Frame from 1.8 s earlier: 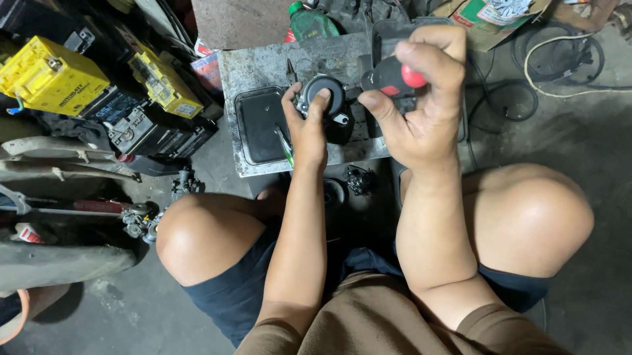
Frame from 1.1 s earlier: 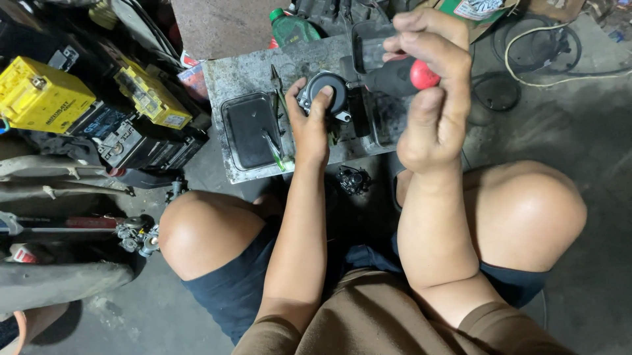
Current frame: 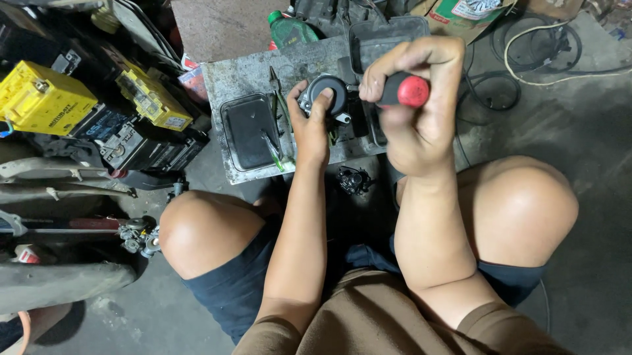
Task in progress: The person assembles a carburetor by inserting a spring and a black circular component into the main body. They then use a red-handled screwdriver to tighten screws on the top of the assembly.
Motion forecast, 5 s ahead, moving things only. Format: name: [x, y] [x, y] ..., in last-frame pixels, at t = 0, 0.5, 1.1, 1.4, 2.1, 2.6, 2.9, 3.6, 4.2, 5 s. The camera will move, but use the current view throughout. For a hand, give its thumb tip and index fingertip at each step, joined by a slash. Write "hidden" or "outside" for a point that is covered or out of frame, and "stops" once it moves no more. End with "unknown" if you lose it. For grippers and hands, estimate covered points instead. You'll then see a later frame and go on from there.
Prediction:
carburetor with black round cap: [326, 98] [324, 103] [302, 105] [288, 107] [287, 108] [301, 106] [308, 104] [314, 101] [311, 103] [309, 104]
red and black screwdriver: [400, 90] [378, 102] [359, 86] [331, 88] [336, 98] [362, 91] [357, 86] [359, 96] [352, 104] [346, 99]
left hand: [324, 96]/[307, 83] [324, 102]/[301, 87] [298, 105]/[281, 92] [286, 108]/[265, 95] [284, 109]/[266, 96] [297, 107]/[282, 92] [306, 104]/[289, 90] [310, 102]/[293, 89] [306, 103]/[291, 91] [305, 104]/[289, 92]
right hand: [389, 110]/[405, 61] [357, 121]/[375, 81] [381, 77]/[359, 68] [359, 93]/[322, 59] [304, 126]/[352, 74] [329, 108]/[364, 71] [367, 96]/[355, 66] [381, 99]/[357, 83] [375, 107]/[350, 85] [346, 116]/[348, 79]

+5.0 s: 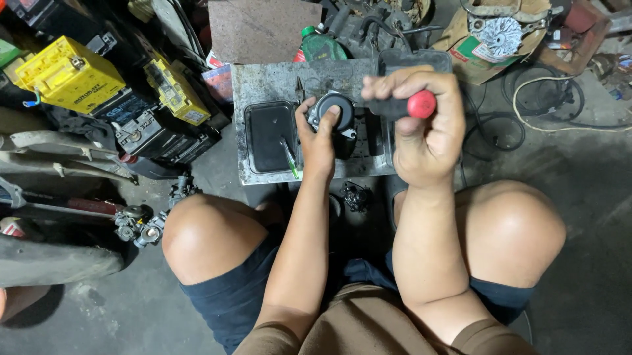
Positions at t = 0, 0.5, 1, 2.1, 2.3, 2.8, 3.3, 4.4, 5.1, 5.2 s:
red and black screwdriver: [400, 107] [393, 106] [401, 105] [389, 114] [395, 114] [385, 108] [384, 108] [409, 108] stops
right hand: [402, 122]/[401, 91] [416, 113]/[391, 88] [424, 111]/[402, 87] [371, 134]/[399, 98] [389, 130]/[389, 96] [379, 132]/[384, 97] [372, 138]/[385, 96] [409, 125]/[406, 95] [397, 119]/[401, 96] [403, 118]/[406, 93]

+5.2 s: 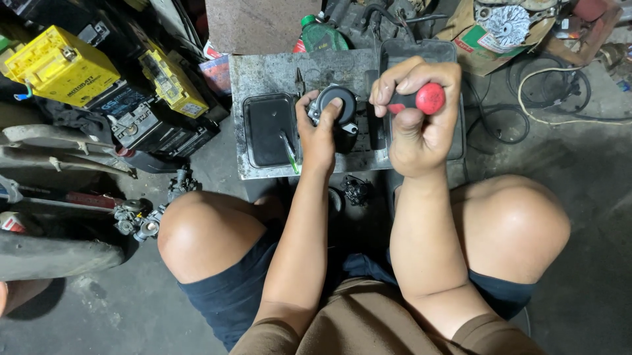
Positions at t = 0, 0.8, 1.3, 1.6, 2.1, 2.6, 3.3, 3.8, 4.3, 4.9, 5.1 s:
carburetor with black round cap: [336, 106] [338, 107] [337, 105] [341, 107] [345, 108] [339, 105] [330, 104] [318, 120] [324, 120] [330, 121] [330, 121]
red and black screwdriver: [411, 101] [417, 97] [419, 92] [425, 89] [446, 91] [433, 84] [430, 85] [380, 77] [368, 78] [351, 91] [347, 89]
left hand: [334, 105]/[318, 94] [340, 106]/[321, 94] [338, 105]/[318, 94] [343, 109]/[320, 94] [352, 108]/[325, 94] [342, 105]/[317, 91] [334, 103]/[306, 91] [295, 121]/[297, 74] [312, 121]/[301, 73] [325, 117]/[306, 72] [312, 107]/[312, 73]
right hand: [406, 113]/[409, 85] [417, 99]/[427, 78] [422, 99]/[424, 74] [426, 108]/[422, 74] [449, 94]/[445, 73] [388, 79]/[397, 63] [379, 76]/[388, 66] [348, 82]/[342, 81] [338, 96]/[340, 86] [331, 114]/[345, 98] [334, 111]/[347, 101]

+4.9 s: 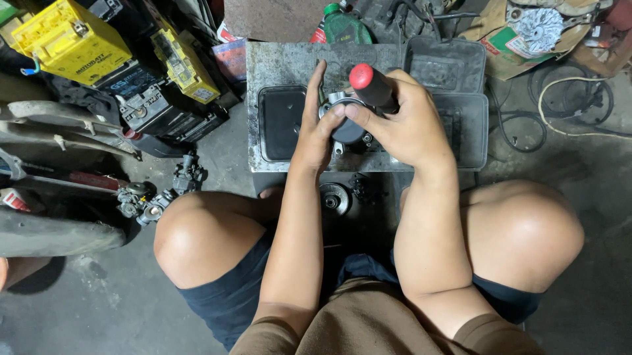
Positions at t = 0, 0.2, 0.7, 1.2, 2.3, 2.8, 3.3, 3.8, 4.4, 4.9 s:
carburetor with black round cap: [348, 119] [348, 120] [352, 99] [350, 98] [282, 95] [285, 95] [270, 96] [265, 95] [280, 95] [286, 94]
red and black screwdriver: [373, 90] [370, 87] [384, 59] [378, 60] [329, 101] [324, 100] [320, 98] [318, 96] [323, 102] [329, 100]
left hand: [343, 115]/[325, 65] [331, 105]/[331, 66] [329, 111]/[335, 68] [348, 107]/[335, 69] [267, 111]/[264, 65] [270, 109]/[267, 69] [255, 109]/[248, 68] [251, 107]/[241, 73] [267, 106]/[255, 70] [274, 104]/[261, 70]
right hand: [351, 113]/[366, 97] [353, 110]/[368, 100] [372, 84]/[378, 76] [362, 81]/[372, 86] [325, 115]/[329, 112] [319, 118]/[326, 117] [320, 113]/[328, 114] [318, 112]/[324, 110] [320, 112]/[326, 114] [325, 113]/[331, 111]

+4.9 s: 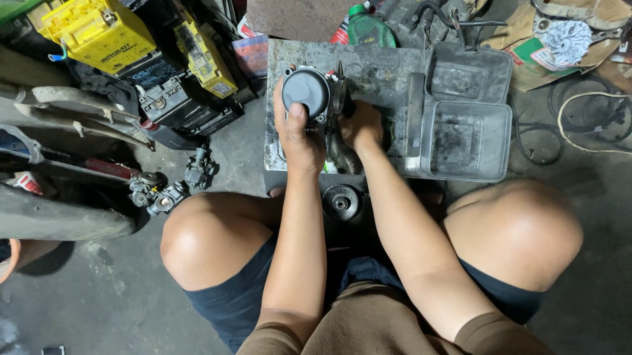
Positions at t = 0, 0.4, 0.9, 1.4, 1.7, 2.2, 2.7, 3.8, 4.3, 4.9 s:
carburetor with black round cap: [310, 96] [330, 100] [367, 111] [389, 124] [392, 129] [393, 130] stops
red and black screwdriver: [347, 103] [384, 75] [456, 68] [435, 93] [429, 95] [423, 95] [583, 107] [496, 79] [493, 105] [483, 108]
left hand: [299, 106]/[286, 70] [313, 103]/[314, 73] [358, 115]/[361, 84] [395, 130]/[382, 91] [400, 136]/[386, 93] [401, 138]/[387, 95] [392, 141]/[390, 105] [400, 146]/[397, 108] [396, 142]/[394, 106] [394, 141]/[392, 107]
right hand: [342, 115]/[348, 113] [364, 93]/[368, 92] [416, 92]/[415, 76] [411, 101]/[416, 102] [415, 108]/[424, 121] [418, 115]/[418, 114] [527, 103]/[508, 106] [481, 110]/[461, 72] [439, 122]/[473, 85] [426, 121]/[455, 103]

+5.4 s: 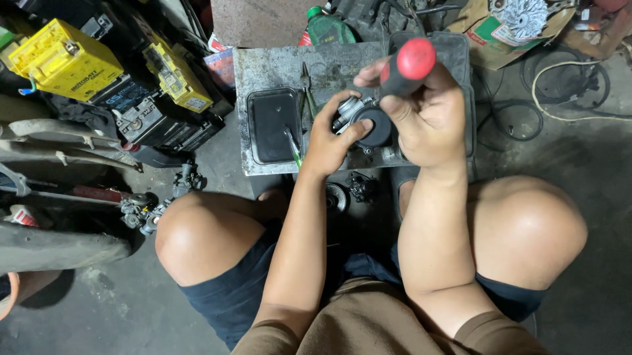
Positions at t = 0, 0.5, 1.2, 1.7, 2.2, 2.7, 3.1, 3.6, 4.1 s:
red and black screwdriver: [404, 72] [412, 63] [433, 74] [431, 66] [439, 67] [433, 61] [437, 64] [425, 57] [425, 55]
left hand: [366, 128]/[359, 99] [365, 129]/[360, 98] [365, 127]/[358, 98] [365, 121]/[348, 94] [368, 124]/[353, 96] [367, 119]/[347, 93] stops
right hand: [382, 103]/[388, 70] [391, 93]/[380, 46] [389, 99]/[390, 78] [378, 84]/[394, 73] [392, 96]/[394, 70] [375, 83]/[394, 65] [399, 84]/[386, 50] [374, 83]/[385, 67] [389, 86]/[382, 54]

